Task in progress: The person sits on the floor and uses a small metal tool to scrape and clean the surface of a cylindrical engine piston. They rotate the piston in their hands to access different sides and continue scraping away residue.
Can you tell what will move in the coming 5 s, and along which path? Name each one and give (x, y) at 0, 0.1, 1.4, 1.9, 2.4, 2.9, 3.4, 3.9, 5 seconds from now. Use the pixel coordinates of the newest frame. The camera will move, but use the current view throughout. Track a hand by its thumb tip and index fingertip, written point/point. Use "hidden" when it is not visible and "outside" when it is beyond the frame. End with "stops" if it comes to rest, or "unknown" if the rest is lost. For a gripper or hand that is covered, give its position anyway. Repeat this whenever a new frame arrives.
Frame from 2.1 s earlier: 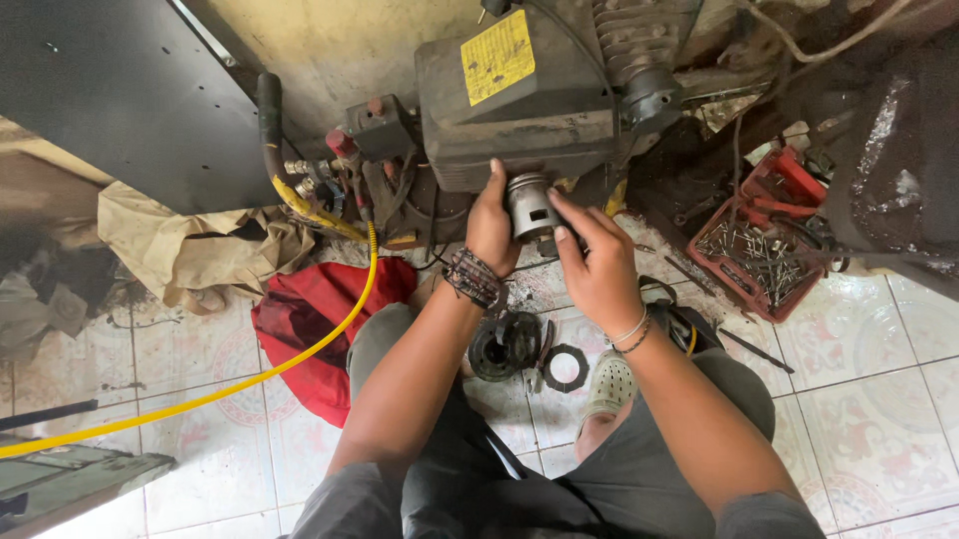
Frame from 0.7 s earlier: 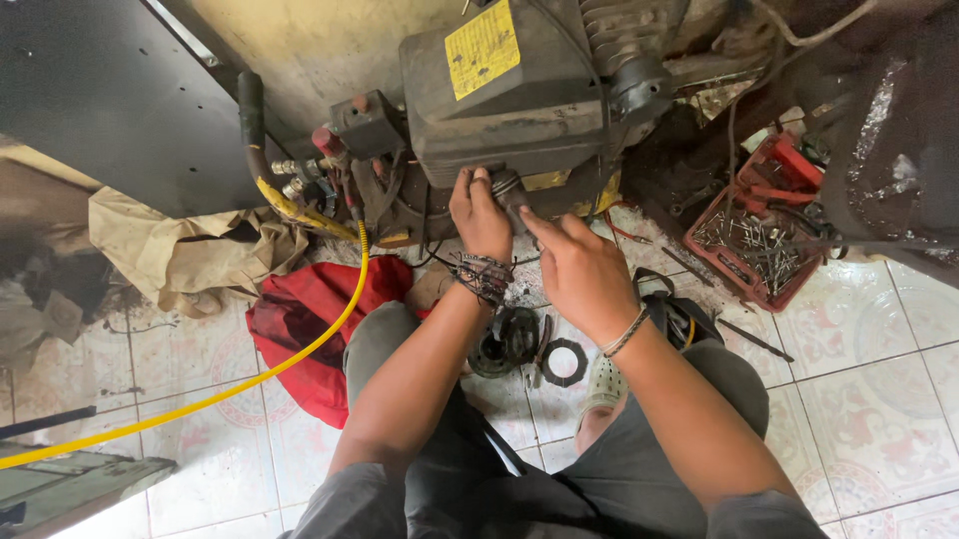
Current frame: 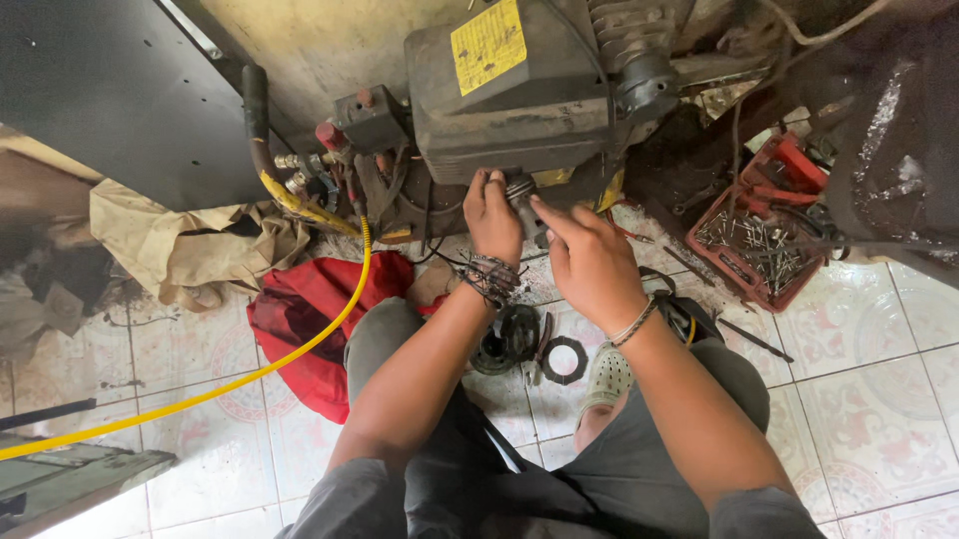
thin dark metal scraping tool: hidden hidden (576, 222) (599, 351) hidden hidden hidden hidden hidden
left hand: (495, 179)/(504, 180) (487, 174)/(496, 176) (493, 154)/(502, 150) (494, 149)/(511, 146) (505, 168)/(520, 151) (494, 171)/(500, 159) (475, 173)/(478, 155) (474, 174)/(476, 157) (496, 177)/(489, 164)
right hand: (554, 239)/(532, 208) (553, 242)/(529, 212) (568, 217)/(570, 177) (545, 224)/(545, 180) (557, 244)/(526, 207) (564, 231)/(538, 197) (558, 241)/(531, 210) stops

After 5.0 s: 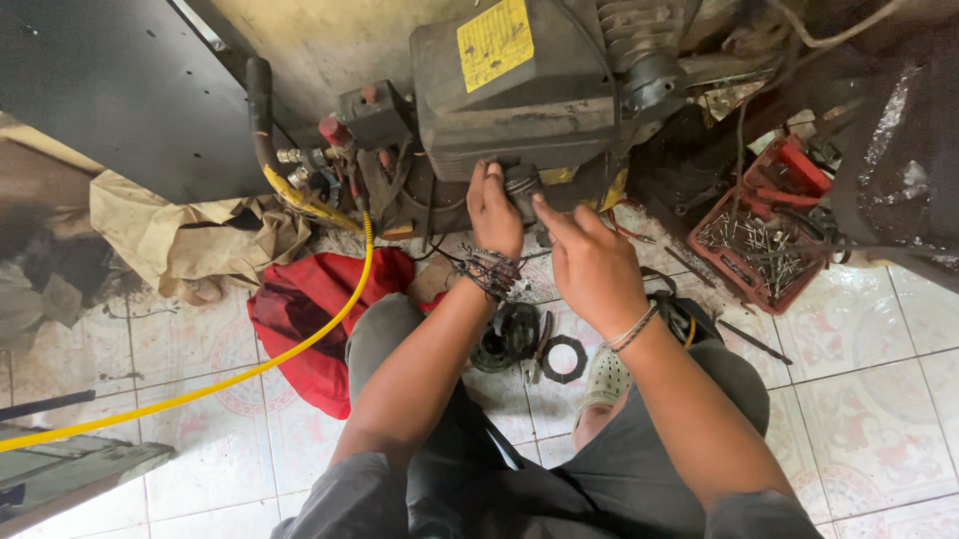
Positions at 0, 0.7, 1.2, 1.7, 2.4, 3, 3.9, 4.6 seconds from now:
left hand: (500, 175)/(493, 162) (497, 170)/(487, 161) (498, 169)/(487, 164) (495, 165)/(478, 160) (502, 173)/(486, 162) (497, 153)/(485, 152) (492, 160)/(498, 156) (500, 165)/(506, 164)
right hand: (562, 241)/(534, 204) (566, 236)/(542, 200) (565, 236)/(539, 201) (562, 238)/(534, 204) (560, 243)/(530, 205) (551, 230)/(550, 181) (559, 248)/(527, 212) (561, 247)/(531, 208)

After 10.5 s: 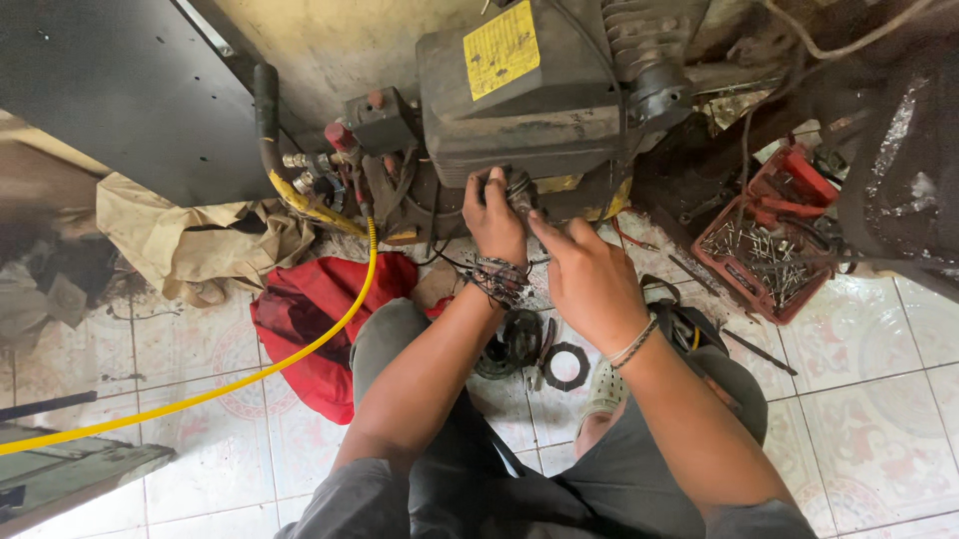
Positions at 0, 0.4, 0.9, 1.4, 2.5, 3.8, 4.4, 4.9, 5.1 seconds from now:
thin dark metal scraping tool: hidden hidden (582, 228) hidden hidden (546, 220) hidden hidden hidden
left hand: (497, 177)/(504, 178) (501, 172)/(501, 171) (501, 160)/(508, 155) (482, 155)/(491, 149) (502, 169)/(495, 167) (493, 176)/(502, 179) (496, 170)/(485, 171) (491, 173)/(483, 172) (496, 165)/(488, 164)
right hand: (560, 258)/(528, 221) (560, 248)/(531, 208) (578, 231)/(557, 192) (569, 240)/(541, 205) (563, 247)/(533, 209) (556, 250)/(525, 213) (567, 243)/(537, 204) (564, 248)/(532, 213) (567, 247)/(533, 215)

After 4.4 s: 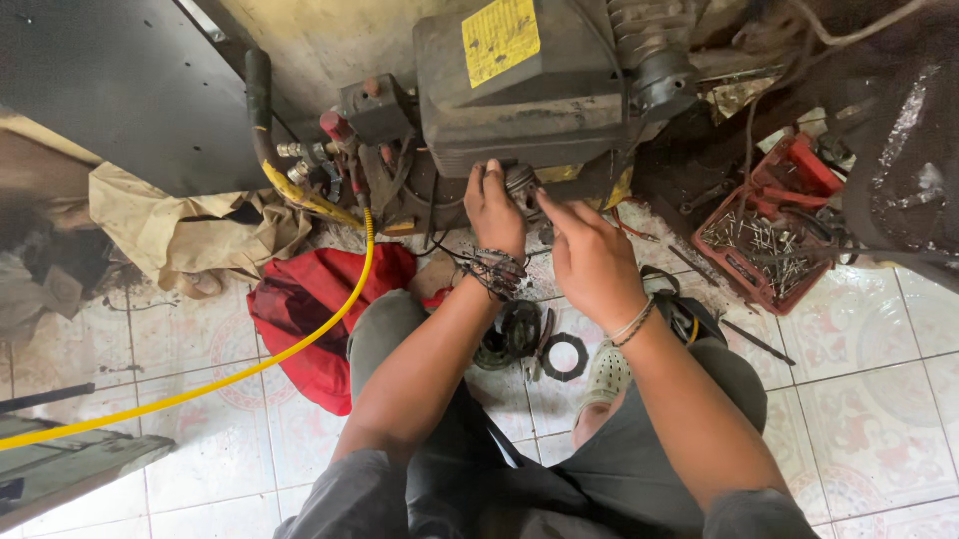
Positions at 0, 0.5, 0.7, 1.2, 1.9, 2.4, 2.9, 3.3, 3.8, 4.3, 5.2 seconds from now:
left hand: (493, 163)/(483, 163) (489, 165)/(480, 164) (494, 157)/(486, 156) (483, 163)/(474, 161) (489, 165)/(483, 161) (487, 160)/(474, 158) (496, 159)/(491, 150) (500, 160)/(499, 150) (500, 163)/(495, 151) stops

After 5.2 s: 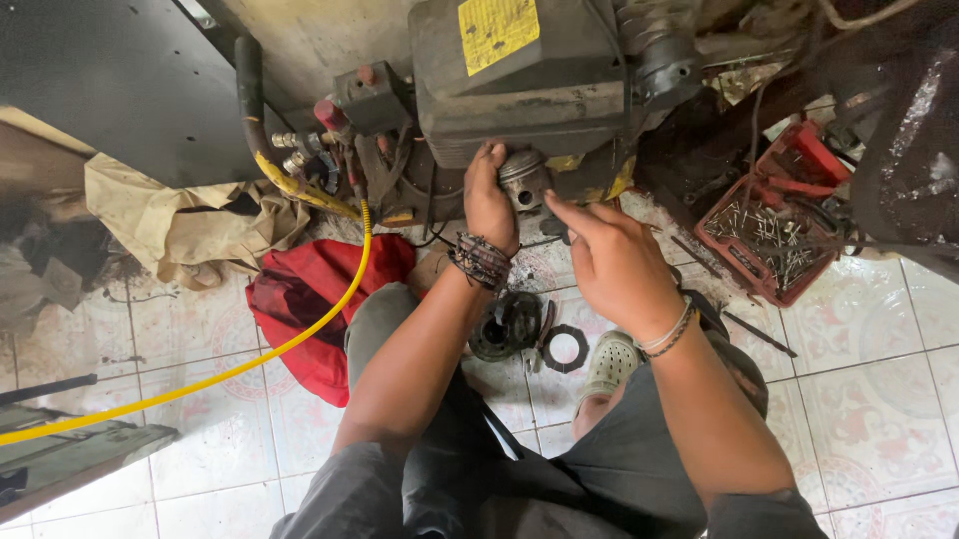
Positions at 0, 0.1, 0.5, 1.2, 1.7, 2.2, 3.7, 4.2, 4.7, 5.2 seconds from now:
left hand: (496, 146)/(491, 135) (506, 151)/(502, 138) (498, 150)/(498, 139) (500, 153)/(495, 143) (500, 153)/(500, 142) (505, 153)/(504, 142) (485, 158)/(490, 149) (485, 159)/(492, 149) (487, 155)/(478, 145) (485, 151)/(470, 144)

